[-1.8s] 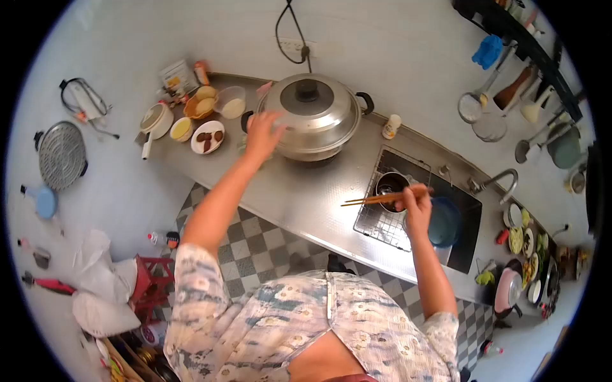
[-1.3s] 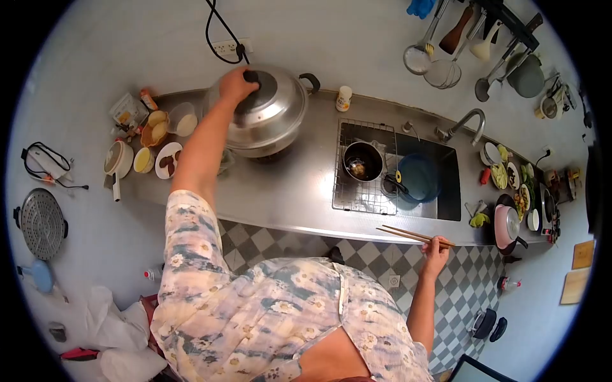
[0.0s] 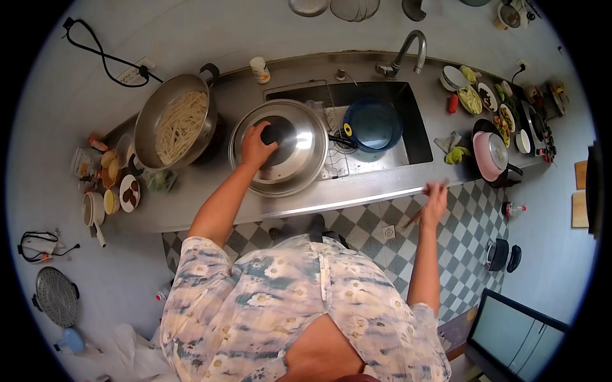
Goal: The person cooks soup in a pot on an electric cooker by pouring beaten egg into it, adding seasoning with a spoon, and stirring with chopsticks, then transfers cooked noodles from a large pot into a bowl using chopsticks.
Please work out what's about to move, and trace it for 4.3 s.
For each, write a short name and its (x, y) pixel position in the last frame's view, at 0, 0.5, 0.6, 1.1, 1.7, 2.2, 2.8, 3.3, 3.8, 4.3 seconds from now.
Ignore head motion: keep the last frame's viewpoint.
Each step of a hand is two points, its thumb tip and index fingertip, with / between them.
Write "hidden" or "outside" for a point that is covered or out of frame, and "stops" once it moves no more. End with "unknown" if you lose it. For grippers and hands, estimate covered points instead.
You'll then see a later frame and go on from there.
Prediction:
pair of wooden chopsticks: (421, 212) (362, 144) (361, 140) (359, 135) (367, 124) (319, 96) (183, 99) (155, 130) (175, 98) (170, 117)
steel lid with black knob: (279, 146) (273, 158) (272, 161) (273, 166) (276, 158) stops
small black saucepan with yellow-tipped handle: (328, 137) (304, 119) (300, 118) (299, 108) stops
left hand: (273, 142)/(268, 124) (262, 157)/(257, 139) (261, 162)/(256, 143) (267, 168)/(263, 149) (273, 159)/(269, 140) (257, 175)/(252, 153) (189, 272)/(186, 263) (186, 259)/(183, 250) (191, 262)/(190, 255) (188, 262)/(186, 254)
right hand: (435, 184)/(430, 184) (336, 140)/(338, 138) (333, 137)/(338, 135) (334, 123)/(336, 123) (358, 115)/(360, 114) (357, 91)/(341, 89) (179, 93)/(183, 94) (149, 121)/(156, 122) (174, 86)/(178, 90) (174, 102)/(173, 108)

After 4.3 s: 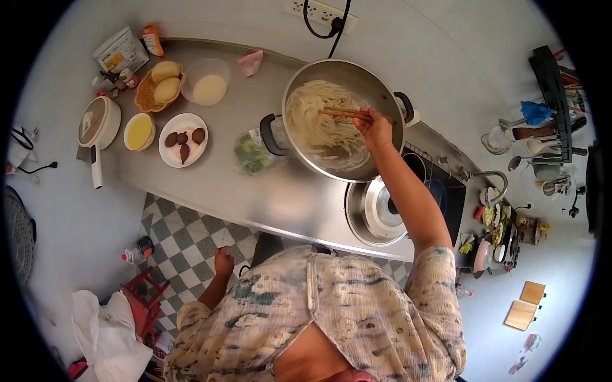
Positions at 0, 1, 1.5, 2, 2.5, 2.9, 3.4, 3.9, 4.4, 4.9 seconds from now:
pair of wooden chopsticks: (350, 114) (407, 120) (332, 128) (461, 225) (464, 289) (470, 278) (484, 267) (491, 274) (498, 289) (497, 306)
left hand: (228, 258)/(228, 248) (226, 254)/(228, 244) (226, 251)/(230, 242) (264, 243)/(269, 236) (382, 281)/(388, 278) (426, 265)/(429, 261) (433, 262)/(436, 256) (431, 289)/(434, 285) (468, 263)/(471, 259) (496, 284)/(498, 282)
right hand: (372, 108)/(362, 110) (423, 110)/(412, 115) (341, 121)/(334, 120) (474, 233)/(468, 227) (465, 301)/(464, 299) (473, 294)/(472, 289) (489, 276)/(486, 272) (494, 275)/(492, 272) (498, 299)/(498, 296) (495, 316)/(495, 314)

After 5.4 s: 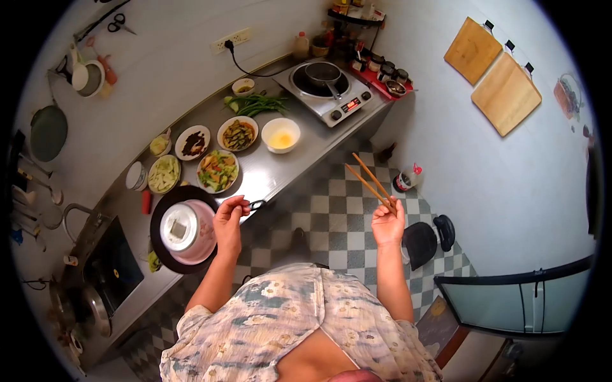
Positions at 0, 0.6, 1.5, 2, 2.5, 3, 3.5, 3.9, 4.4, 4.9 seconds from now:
pair of wooden chopsticks: (372, 183) (374, 78) (332, 56) (331, 53) (340, 55) (337, 52) (337, 53) (335, 56) (342, 48) (347, 50)
left hand: (239, 206)/(242, 198) (269, 126)/(270, 120) (304, 140)/(299, 136) (300, 138)/(296, 133) (296, 141)/(292, 137) (314, 134)/(309, 130) (319, 135)/(314, 132) (316, 138)/(311, 135) (306, 137)/(298, 143) (292, 147)/(284, 148)
right hand: (401, 201)/(394, 198) (396, 78)/(388, 78) (333, 49)/(332, 53) (329, 47)/(328, 51) (337, 47)/(337, 51) (334, 47)/(334, 51) (335, 47)/(335, 52) (333, 49)/(333, 53) (341, 37)/(340, 44) (355, 42)/(351, 45)

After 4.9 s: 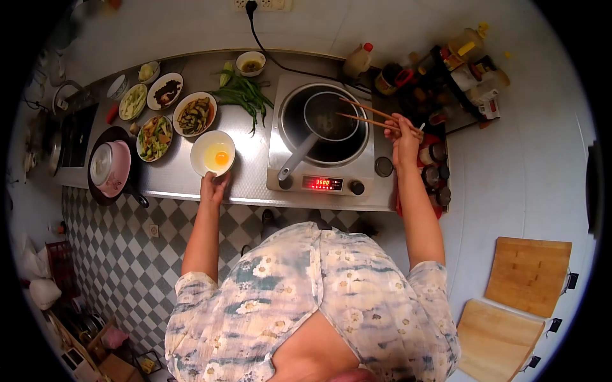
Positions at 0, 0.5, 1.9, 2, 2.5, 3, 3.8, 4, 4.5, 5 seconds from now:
pair of wooden chopsticks: (381, 117) (336, 116) (335, 129) (339, 128) (345, 119) (345, 129) (360, 116) (365, 109) (380, 107) (369, 120)
white egg bowl: (212, 154) (219, 155) (271, 126) (274, 124) (274, 122) (281, 118) (298, 104) (306, 95) (317, 97) (316, 100)
left hand: (215, 174)/(215, 165) (210, 177)/(217, 163) (251, 123)/(238, 128) (254, 122)/(239, 127) (254, 116)/(242, 122) (267, 113)/(246, 116) (286, 97)/(267, 102) (294, 87)/(274, 94) (308, 89)/(284, 93) (310, 92)/(285, 94)
right hand: (401, 117)/(394, 115) (373, 111)/(359, 110) (353, 109)/(340, 119) (352, 110)/(339, 120) (353, 104)/(341, 115) (357, 110)/(344, 120) (374, 101)/(362, 108) (384, 92)/(371, 98) (391, 96)/(379, 101) (383, 107)/(371, 112)

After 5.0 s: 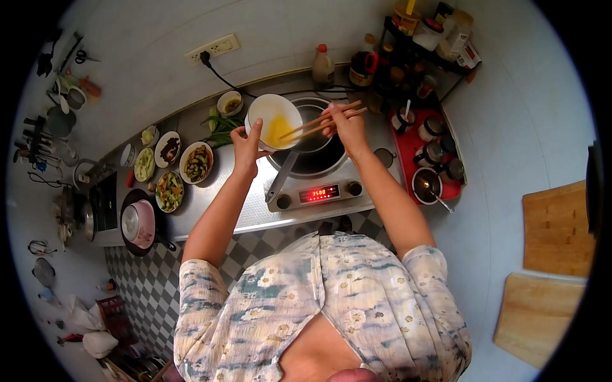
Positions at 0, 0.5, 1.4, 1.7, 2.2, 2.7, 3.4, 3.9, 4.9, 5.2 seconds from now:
pair of wooden chopsticks: (324, 122) (352, 117) (364, 127) (367, 126) (354, 127) (370, 131) (362, 138) (341, 128) (317, 133) (335, 136)
white egg bowl: (274, 122) (273, 121) (297, 114) (293, 104) (275, 117) (294, 97) (316, 98) (290, 91) (282, 89) (294, 98)
left hand: (259, 120)/(247, 127) (261, 119)/(244, 126) (287, 117)/(263, 115) (281, 107)/(260, 108) (261, 120)/(240, 120) (288, 106)/(262, 90) (292, 125)/(281, 93) (275, 105)/(254, 86) (264, 99)/(245, 89) (273, 102)/(261, 87)
right hand: (332, 105)/(325, 114) (375, 109)/(362, 113) (383, 121)/(369, 123) (388, 122)/(374, 123) (376, 122)/(362, 123) (381, 129)/(372, 127) (358, 134)/(356, 131) (344, 139)/(345, 131) (299, 142)/(279, 115) (312, 136)/(293, 117)

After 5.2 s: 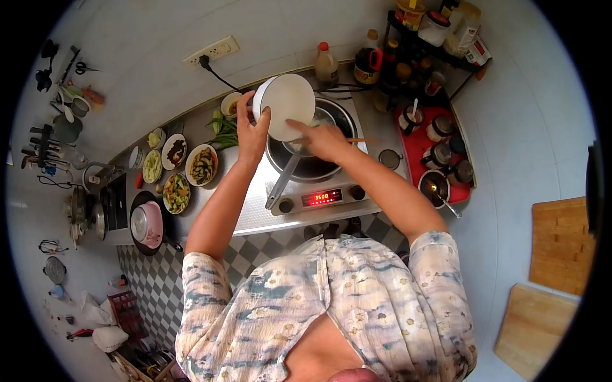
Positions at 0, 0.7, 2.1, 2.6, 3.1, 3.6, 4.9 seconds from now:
pair of wooden chopsticks: (335, 140) (334, 140) (327, 115) (326, 127) (339, 130) (335, 124) (308, 129)
white egg bowl: (285, 107) (285, 108) (219, 191) stops
left hand: (267, 110)/(255, 94) (272, 113)/(260, 85) (222, 205)/(227, 200) (284, 219)/(282, 202) (287, 213)/(278, 201) (285, 212)/(272, 200) (260, 241)/(258, 235)
right hand: (311, 142)/(291, 122) (316, 132)/(295, 119) (343, 103)/(336, 109) (360, 122)/(348, 121) (358, 124)/(351, 124) (345, 114)/(342, 115) (313, 115)/(314, 120)

